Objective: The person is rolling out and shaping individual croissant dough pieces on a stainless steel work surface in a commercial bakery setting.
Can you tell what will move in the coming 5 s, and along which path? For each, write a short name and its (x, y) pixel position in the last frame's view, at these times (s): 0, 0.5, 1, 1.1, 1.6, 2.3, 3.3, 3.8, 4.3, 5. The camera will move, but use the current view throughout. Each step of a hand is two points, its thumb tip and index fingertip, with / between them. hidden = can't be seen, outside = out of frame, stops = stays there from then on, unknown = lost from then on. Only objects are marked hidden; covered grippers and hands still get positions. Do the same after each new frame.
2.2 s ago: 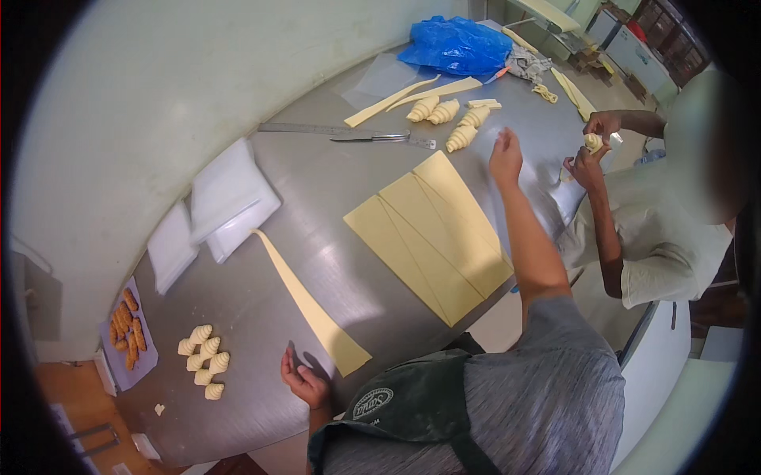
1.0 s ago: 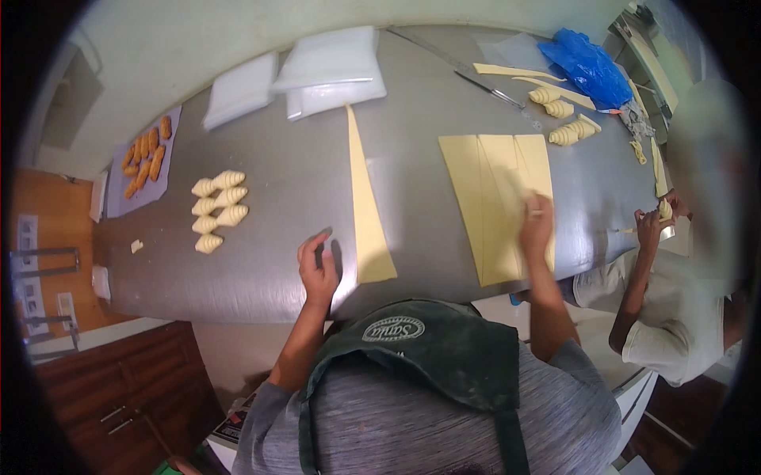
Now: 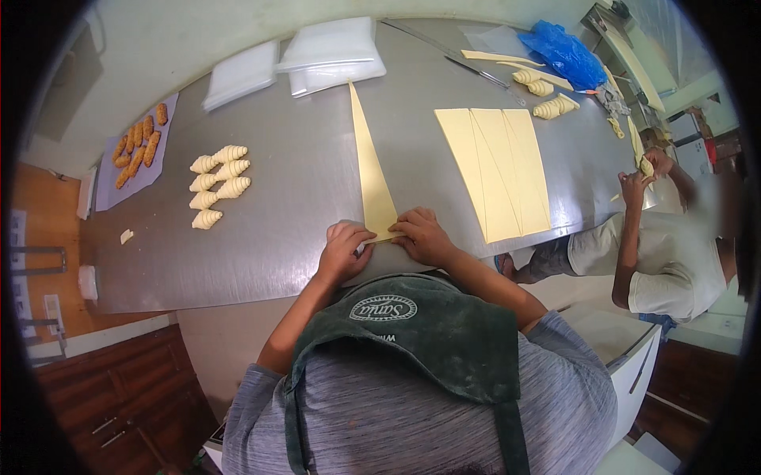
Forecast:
dough triangle (croissant piece): (375, 190) (374, 189) (374, 187) (374, 187) (374, 184) (376, 174) (369, 186) (372, 179) (370, 182) (369, 175)
left hand: (370, 247)/(372, 236) (376, 248)/(374, 235) (379, 245)/(377, 235) (379, 243)/(377, 234) (379, 240)/(378, 230) (374, 215)/(376, 209) (363, 231)/(360, 217) (366, 221)/(362, 210) (372, 218)/(368, 203) (369, 202)/(367, 185)
right hand: (396, 242)/(394, 230) (395, 243)/(393, 231) (394, 242)/(393, 234) (394, 243)/(393, 233) (393, 240)/(391, 229) (390, 214)/(388, 211) (383, 230)/(382, 215) (388, 221)/(388, 207) (388, 206)/(387, 196) (381, 203)/(377, 182)

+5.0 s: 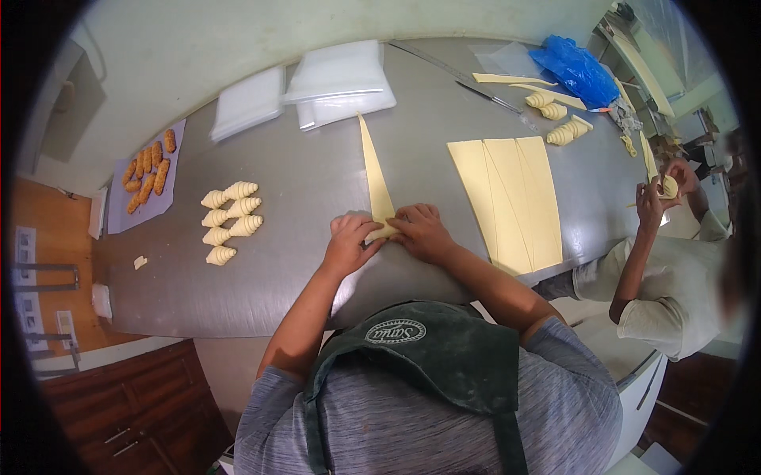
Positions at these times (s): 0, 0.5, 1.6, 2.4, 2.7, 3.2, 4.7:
dough triangle (croissant piece): (382, 214) (375, 207) (386, 234) (382, 258) (380, 263) stops
left hand: (382, 241)/(380, 225) (378, 227)/(372, 207) (373, 252)/(371, 257) (368, 278)/(361, 286) stops
right hand: (394, 242)/(390, 221) (382, 234)/(371, 201) (382, 229)/(376, 223) (382, 260)/(368, 246) (373, 268)/(362, 262) (378, 272)/(364, 267) (377, 267)/(364, 270)

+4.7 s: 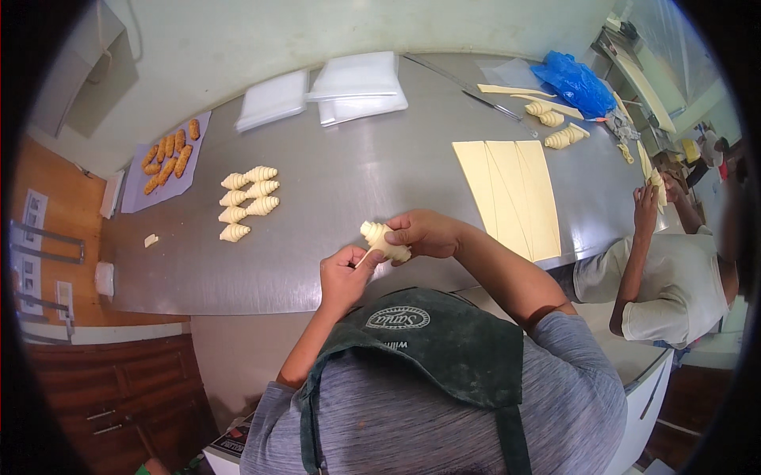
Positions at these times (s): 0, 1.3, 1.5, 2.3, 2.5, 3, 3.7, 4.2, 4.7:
dough triangle (croissant piece): (384, 241) (386, 238) (388, 237) (390, 235) (390, 234) (391, 237) (388, 250) (437, 152) (472, 109)
left hand: (379, 252)/(370, 263) (382, 251)/(383, 262) (382, 251)/(385, 263) (384, 256)/(389, 260) (384, 255)/(391, 258) (385, 256)/(392, 260) (379, 261)/(372, 278) (394, 260)/(383, 263) (394, 250)/(386, 254)
right hand: (384, 236)/(372, 244) (382, 238)/(375, 246) (383, 234)/(377, 240) (385, 234)/(380, 239) (385, 233)/(380, 238) (387, 226)/(382, 239) (389, 234)/(380, 255) (438, 160)/(438, 147) (471, 117)/(476, 96)

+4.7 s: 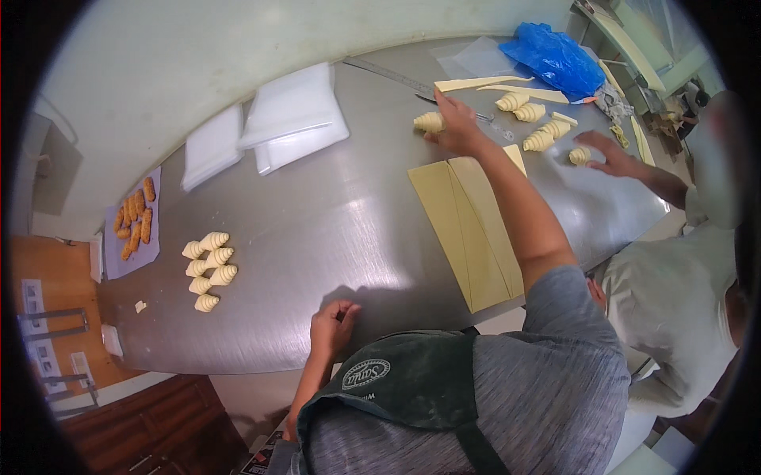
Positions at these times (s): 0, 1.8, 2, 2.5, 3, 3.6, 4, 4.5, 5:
dough triangle (croissant piece): (440, 211) (455, 369) (387, 385) (287, 238) (342, 249) (353, 266) (361, 273) (364, 274) (359, 261)
left hand: (359, 304)/(352, 306) (443, 340)/(448, 313) (354, 382)/(364, 337) (242, 182)/(254, 172) (343, 283)/(340, 270) (358, 304)/(362, 287) (390, 344)/(396, 314) (394, 345)/(401, 312) (392, 344)/(403, 316)
right hand: (432, 129)/(436, 101) (470, 346)/(465, 313) (391, 384)/(383, 348) (258, 200)/(259, 178) (355, 285)/(351, 275) (383, 266)/(367, 286) (356, 265)/(348, 278) (343, 241)/(342, 248) (320, 168)/(321, 180)

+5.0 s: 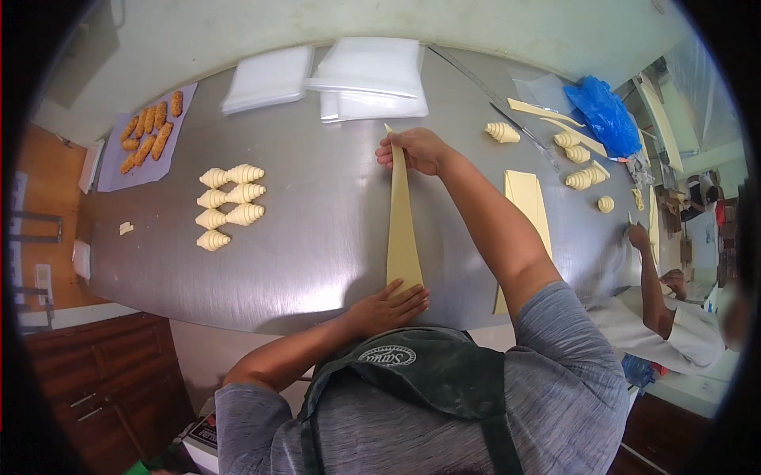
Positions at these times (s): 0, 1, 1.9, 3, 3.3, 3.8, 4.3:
dough triangle (croissant piece): (403, 237) (406, 255) (402, 253) stops
left hand: (407, 330)/(425, 303) (402, 327)/(419, 306) (390, 307)/(399, 300) (391, 304)/(394, 298) (391, 306)/(392, 302) (393, 304)/(393, 298) (388, 296)/(390, 291)
right hand: (389, 136)/(383, 147) (399, 125)/(403, 121) (421, 308)/(414, 302) (417, 301)/(413, 298) (416, 305)/(412, 299) (415, 304)/(415, 297) (418, 298)/(415, 290)

